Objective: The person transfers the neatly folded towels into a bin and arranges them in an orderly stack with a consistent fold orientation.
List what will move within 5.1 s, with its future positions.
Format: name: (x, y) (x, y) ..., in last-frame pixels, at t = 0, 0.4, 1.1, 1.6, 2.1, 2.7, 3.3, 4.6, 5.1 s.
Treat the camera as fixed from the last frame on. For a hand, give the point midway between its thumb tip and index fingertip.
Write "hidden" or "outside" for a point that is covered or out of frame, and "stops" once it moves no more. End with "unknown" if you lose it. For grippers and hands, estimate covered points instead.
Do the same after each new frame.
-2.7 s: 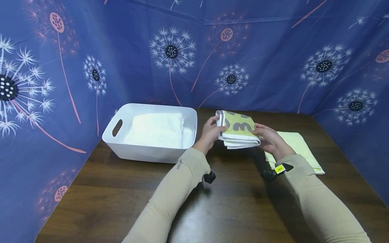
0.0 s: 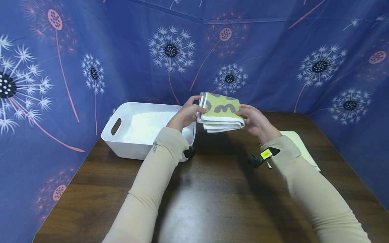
green towel with gray pattern: (221, 111) (216, 110) (208, 107) (199, 106) (190, 105) (175, 105) (161, 106) (155, 113) (155, 115)
left hand: (209, 103) (204, 100) (196, 99) (187, 97) (178, 96) (165, 97) (153, 99) (147, 108) (146, 111)
right hand: (241, 109) (237, 107) (228, 106) (220, 105) (211, 105) (198, 105) (186, 107) (179, 112) (179, 115)

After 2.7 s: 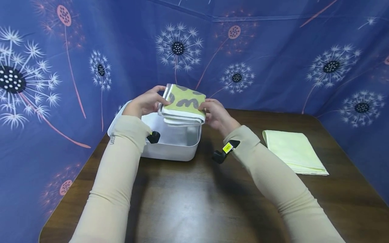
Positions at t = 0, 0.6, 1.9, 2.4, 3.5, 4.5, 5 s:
green towel with gray pattern: (184, 105) (169, 105) (163, 112) (163, 114) (169, 128) stops
left hand: (171, 95) (160, 97) (153, 106) (152, 109) (157, 104) (182, 99) (197, 98)
right hand: (205, 105) (192, 106) (185, 110) (185, 114) (192, 111) (211, 105) (224, 102)

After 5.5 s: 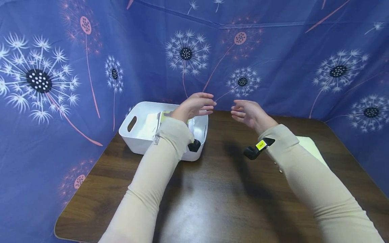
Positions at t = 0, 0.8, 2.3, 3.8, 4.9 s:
left hand: (218, 100) (239, 100) (274, 113) (279, 123) (284, 138)
right hand: (239, 102) (258, 101) (292, 105) (315, 124) (322, 138)

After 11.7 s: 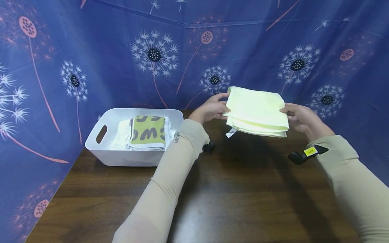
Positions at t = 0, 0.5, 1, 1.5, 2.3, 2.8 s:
pale yellow towel: (257, 111) (247, 108) (236, 105) (226, 103) (204, 102) (189, 101)
left hand: (234, 101) (225, 98) (215, 95) (206, 93) (183, 93) (168, 92)
right hand: (285, 106) (276, 101) (265, 99) (255, 97) (231, 95) (217, 95)

